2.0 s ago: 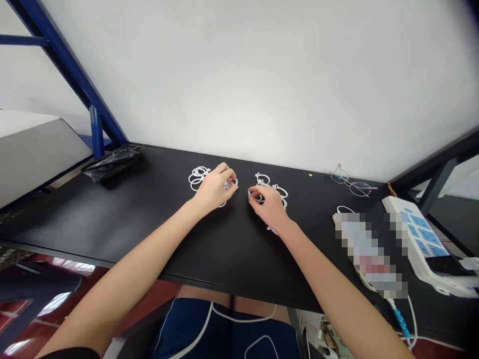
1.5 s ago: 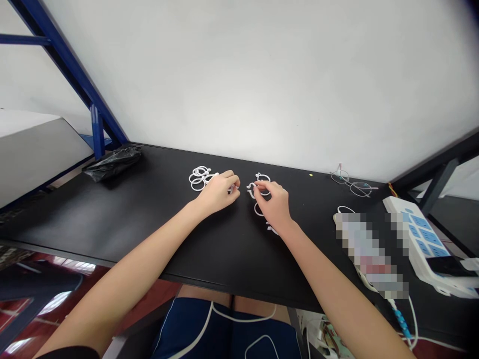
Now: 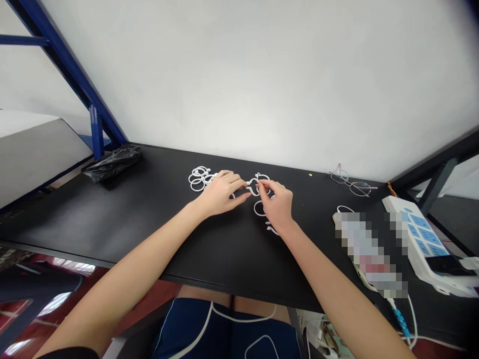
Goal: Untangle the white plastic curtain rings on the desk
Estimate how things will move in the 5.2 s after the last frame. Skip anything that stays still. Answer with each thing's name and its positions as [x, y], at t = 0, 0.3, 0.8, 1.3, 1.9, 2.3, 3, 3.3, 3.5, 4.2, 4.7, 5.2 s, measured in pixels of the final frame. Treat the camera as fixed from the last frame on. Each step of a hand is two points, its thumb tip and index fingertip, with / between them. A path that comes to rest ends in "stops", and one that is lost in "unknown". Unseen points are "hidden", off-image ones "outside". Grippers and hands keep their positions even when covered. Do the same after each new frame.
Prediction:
white plastic curtain ring: [253, 186] [251, 187] [248, 187] [248, 191] [245, 192] [246, 191] [249, 187] [249, 186] [249, 187] [241, 196] [239, 198] [237, 202]
left hand: [249, 194]/[247, 190] [249, 192]/[244, 192] [245, 186]/[238, 195] [243, 185]/[238, 195] [242, 184]/[235, 196] [242, 185]/[235, 196] [243, 183]/[237, 192] [243, 184]/[241, 189] [241, 187]/[245, 186] [245, 197]/[239, 197] [244, 203]/[237, 200] [248, 206]/[233, 202]
right hand: [261, 185]/[256, 185] [258, 186]/[253, 185] [248, 191]/[245, 185] [242, 196]/[242, 191] [241, 197]/[240, 192] [241, 198]/[240, 191] [244, 193]/[247, 182] [244, 193]/[249, 181] [244, 193]/[249, 182] [253, 185]/[255, 180] [251, 194]/[250, 194] [251, 194]/[250, 195]

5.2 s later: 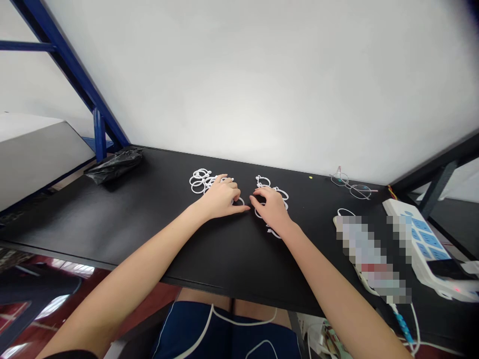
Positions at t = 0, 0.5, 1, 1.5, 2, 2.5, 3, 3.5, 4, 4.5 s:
white plastic curtain ring: [263, 182] [264, 187] [260, 186] [262, 182] [253, 184] [251, 189] stops
left hand: [249, 209]/[234, 204] [249, 209]/[233, 204] [249, 209]/[233, 204] [249, 208]/[236, 201] [254, 203]/[249, 188] [251, 194]/[247, 192] [250, 195]/[249, 185] [250, 192]/[255, 186] [252, 198]/[254, 180] [252, 199]/[251, 184]
right hand: [251, 196]/[251, 197] [258, 199]/[251, 196] [260, 189]/[259, 187] [263, 182]/[267, 180] [250, 193]/[256, 185] [244, 205]/[251, 196] [245, 201]/[249, 193] [247, 197]/[252, 189] [249, 192]/[254, 182] [248, 193]/[250, 183]

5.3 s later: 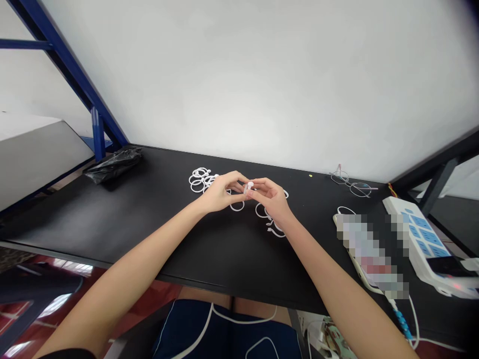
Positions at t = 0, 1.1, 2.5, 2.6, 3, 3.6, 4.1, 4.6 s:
white plastic curtain ring: [249, 187] [248, 192] [240, 193] [240, 196] [240, 200] stops
white plastic curtain ring: [259, 186] [259, 186] [259, 186] [259, 186] [257, 193] [249, 185] [247, 184] [249, 189]
left hand: [251, 198]/[250, 186] [252, 202]/[251, 193] [247, 201]/[246, 191] [246, 205]/[246, 194] [247, 211]/[245, 198] [251, 198]/[247, 188] [250, 189]/[249, 182] [252, 195]/[256, 187]
right hand: [248, 191]/[249, 185] [248, 188]/[250, 193] [258, 186]/[257, 184] [257, 193]/[256, 190] [255, 198]/[253, 198] [251, 192]/[249, 195] [245, 193]/[247, 193] [250, 187]/[251, 188]

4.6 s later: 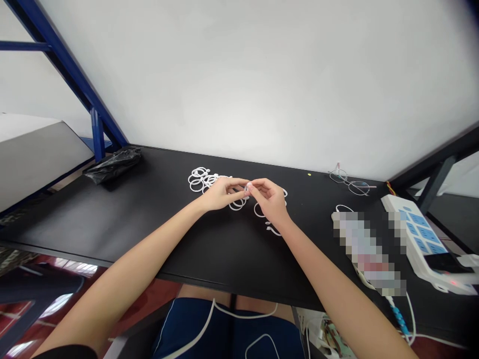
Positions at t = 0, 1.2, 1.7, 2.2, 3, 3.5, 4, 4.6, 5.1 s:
white plastic curtain ring: [248, 187] [248, 189] [248, 189] [249, 186] [237, 191] stops
white plastic curtain ring: hidden hidden hidden hidden [271, 190] [269, 191] [268, 192] [268, 191] [255, 193]
left hand: [251, 194]/[254, 186] [251, 196]/[256, 190] [252, 195]/[256, 190] [250, 188]/[252, 188] [246, 196]/[242, 187] [245, 198]/[241, 191] [245, 197]/[241, 191] [245, 196]/[242, 191] [253, 204]/[252, 182]
right hand: [248, 186]/[250, 187] [251, 184]/[252, 190] [252, 184]/[252, 189] [253, 182]/[253, 186] [267, 190]/[264, 183] [269, 193]/[260, 185] [268, 193]/[260, 186] [268, 192]/[260, 185] [254, 188]/[252, 189]

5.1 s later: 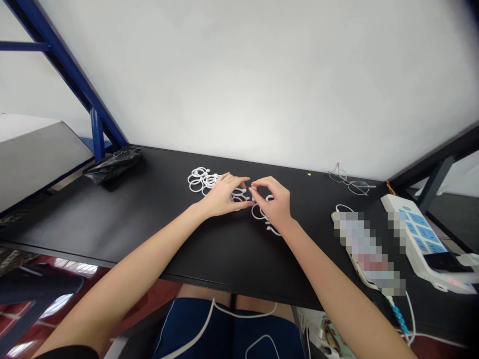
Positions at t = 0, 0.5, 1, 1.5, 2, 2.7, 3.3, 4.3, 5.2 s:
white plastic curtain ring: [255, 192] [247, 191] [250, 188] [248, 190] [246, 194] [245, 195] [238, 194] [235, 193] hidden
left hand: [253, 204]/[252, 182] [253, 198]/[251, 189] [248, 186]/[249, 190] [247, 181]/[243, 196] [241, 186]/[241, 198] [241, 186]/[241, 199] [243, 195]/[234, 189] [239, 190]/[234, 187] [243, 189]/[245, 191]
right hand: [254, 188]/[252, 189] [252, 184]/[254, 185] [254, 186]/[255, 200] [251, 190]/[256, 204] [250, 192]/[253, 207] [248, 193]/[252, 207] [282, 181]/[275, 194] [270, 182]/[272, 190] [259, 189]/[265, 185]

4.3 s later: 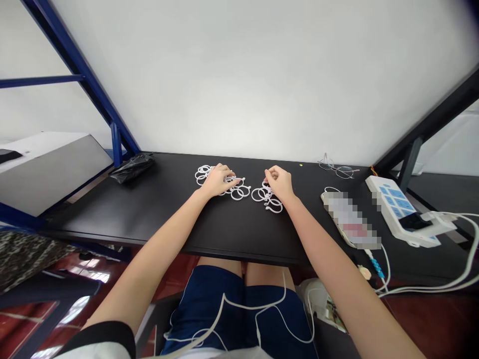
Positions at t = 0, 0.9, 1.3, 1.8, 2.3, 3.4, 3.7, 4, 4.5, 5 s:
white plastic curtain ring: [267, 183] [262, 180] [260, 172] [260, 170] [258, 173] [237, 172] [238, 176] [238, 178] stops
left hand: [239, 180]/[235, 179] [243, 177]/[244, 179] [250, 182]/[254, 180] [255, 185]/[261, 178] [255, 183]/[260, 184] [236, 168]/[241, 166] [239, 165]/[245, 171] [236, 165]/[243, 176] [231, 167]/[239, 179] [231, 166]/[239, 179]
right hand: [265, 171]/[267, 178] [256, 177]/[261, 173] [262, 171]/[267, 166] [264, 168]/[271, 164] [260, 167]/[266, 167] [241, 176]/[239, 171] [240, 181]/[240, 172] [241, 179]/[244, 189] [238, 185]/[239, 195] [238, 185]/[238, 195]

